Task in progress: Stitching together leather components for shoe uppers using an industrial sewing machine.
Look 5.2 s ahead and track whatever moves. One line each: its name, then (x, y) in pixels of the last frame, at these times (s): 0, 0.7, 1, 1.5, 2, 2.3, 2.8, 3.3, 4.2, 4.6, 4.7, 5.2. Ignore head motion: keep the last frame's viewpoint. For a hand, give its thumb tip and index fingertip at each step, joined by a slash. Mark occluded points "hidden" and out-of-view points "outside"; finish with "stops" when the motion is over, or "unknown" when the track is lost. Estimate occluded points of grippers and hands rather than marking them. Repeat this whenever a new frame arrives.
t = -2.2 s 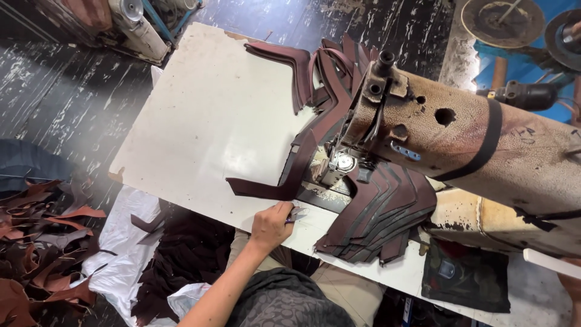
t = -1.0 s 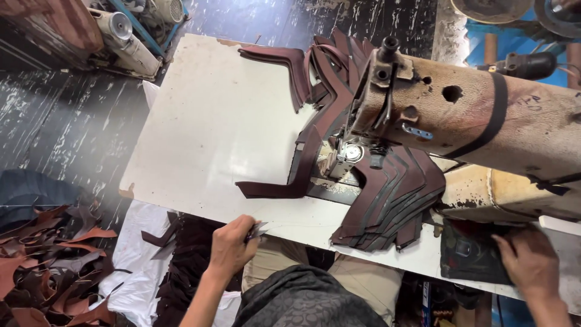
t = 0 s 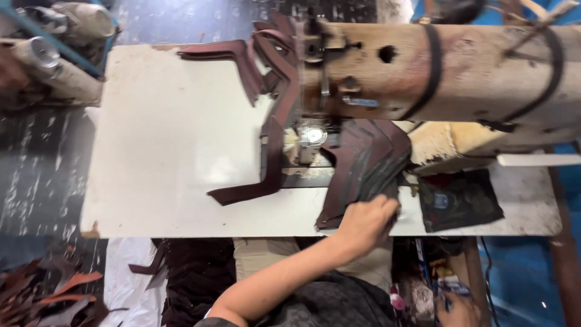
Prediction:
L-shaped maroon leather piece: (271, 182) (271, 182) (271, 182) (271, 182) (271, 182) (271, 182) (270, 176) (289, 176) (291, 160) (293, 169) (289, 166) (288, 166)
L-shaped maroon leather piece: (289, 77) (289, 77) (289, 77) (289, 77) (289, 77) (289, 77) (289, 77) (244, 79) (262, 75) stops
left hand: (389, 222)/(394, 210) (286, 200)/(286, 188) (269, 199)/(267, 187) (264, 198)/(263, 187) (262, 198)/(262, 188) (264, 198)/(263, 188) (269, 127)/(264, 129) (268, 131)/(271, 124) (288, 143)/(276, 119) (287, 151)/(282, 130) (285, 152)/(278, 131) (285, 177)/(283, 154)
right hand: (440, 290)/(444, 292) (418, 193)/(432, 183) (424, 200)/(439, 194) (349, 146)/(346, 141) (341, 142)/(336, 138) (339, 127)/(337, 128) (328, 142)/(318, 145) (317, 145)/(313, 142) (301, 141)/(304, 138) (302, 141)/(304, 136) (307, 143)/(309, 138) (301, 148)/(299, 140)

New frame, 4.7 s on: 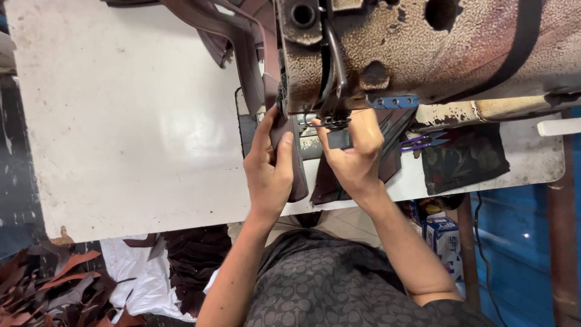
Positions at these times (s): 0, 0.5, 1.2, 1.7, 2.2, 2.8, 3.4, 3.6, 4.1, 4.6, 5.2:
L-shaped maroon leather piece: (292, 154) (291, 155) (271, 106) (275, 97) (283, 107) (284, 113) (272, 90) (278, 80) (278, 80) hidden hidden
L-shaped maroon leather piece: hidden hidden hidden hidden hidden hidden (334, 153) (321, 164) (299, 178) (298, 175) (296, 162)
left hand: (287, 139)/(275, 108) (289, 171)/(284, 142) (278, 113)/(282, 98) (281, 115)/(287, 106) (287, 125)/(284, 107) (283, 154)/(270, 123) (270, 136)/(258, 108) (305, 170)/(294, 146) (286, 146)/(280, 118) stops
right hand: (318, 127)/(320, 121) (308, 131)/(304, 120) (306, 130)/(304, 122) (309, 129)/(304, 123) (306, 133)/(303, 121) (303, 130)/(302, 120) (350, 124)/(357, 120) (327, 184)/(340, 170) (305, 134)/(303, 122) (319, 134)/(326, 127) (303, 132)/(302, 122)

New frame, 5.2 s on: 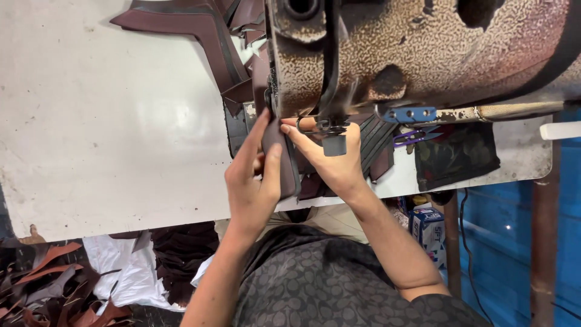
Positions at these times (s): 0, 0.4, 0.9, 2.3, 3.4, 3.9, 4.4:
L-shaped maroon leather piece: (284, 163) (272, 144) (256, 109) (269, 102) (171, 69) stops
L-shaped maroon leather piece: hidden hidden hidden (307, 158) (285, 173) (268, 150) (252, 110)
left hand: (274, 146)/(263, 112) (265, 144)/(259, 111) (263, 107)/(268, 93) (269, 147)/(251, 109) (269, 131)/(265, 103) (265, 153)/(260, 123) (261, 109)/(268, 98)
right hand: (290, 130)/(289, 120) (290, 132)/(290, 124) (292, 130)/(289, 126) (323, 120)/(322, 114) (290, 136)/(288, 122) (291, 133)/(288, 121) (288, 134)/(289, 129)

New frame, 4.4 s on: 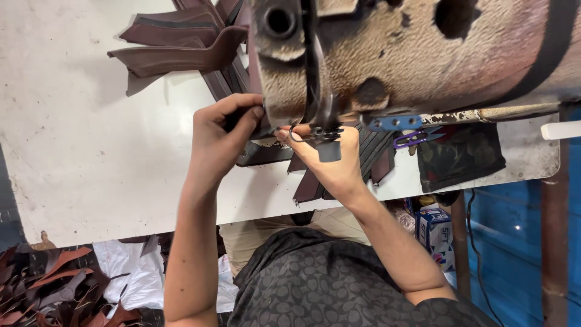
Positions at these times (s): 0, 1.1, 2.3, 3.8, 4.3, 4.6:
L-shaped maroon leather piece: (250, 114) (258, 83) (258, 64) hidden hidden hidden
L-shaped maroon leather piece: hidden (307, 170) (283, 182) (244, 116) (254, 105) (251, 101)
left hand: (259, 112)/(265, 101) (271, 174)/(251, 141) (274, 171)/(247, 139) (256, 115)/(258, 98) (263, 124)/(264, 110) (269, 155)/(250, 124)
right hand: (285, 136)/(286, 131) (308, 122)/(310, 120) (304, 197)/(307, 162) (287, 134)/(284, 128) (284, 136)/(281, 125) (282, 136)/(282, 126)

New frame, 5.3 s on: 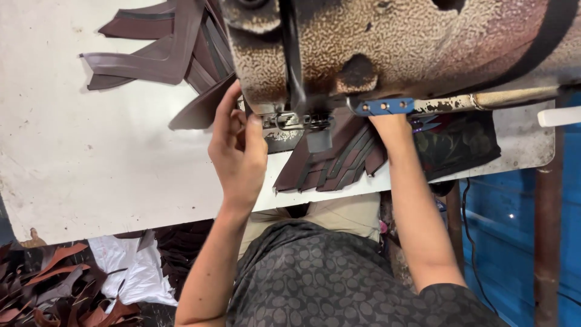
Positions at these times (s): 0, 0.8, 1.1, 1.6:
L-shaped maroon leather piece: (338, 132) (281, 177) (279, 169) (253, 132)
left hand: (258, 118)/(241, 83) (263, 142)/(253, 109) (259, 128)/(250, 97) (253, 134)/(247, 103)
right hand: (361, 93)/(367, 76) (286, 129)/(285, 119) (281, 128)/(279, 117) (279, 126)/(277, 115)

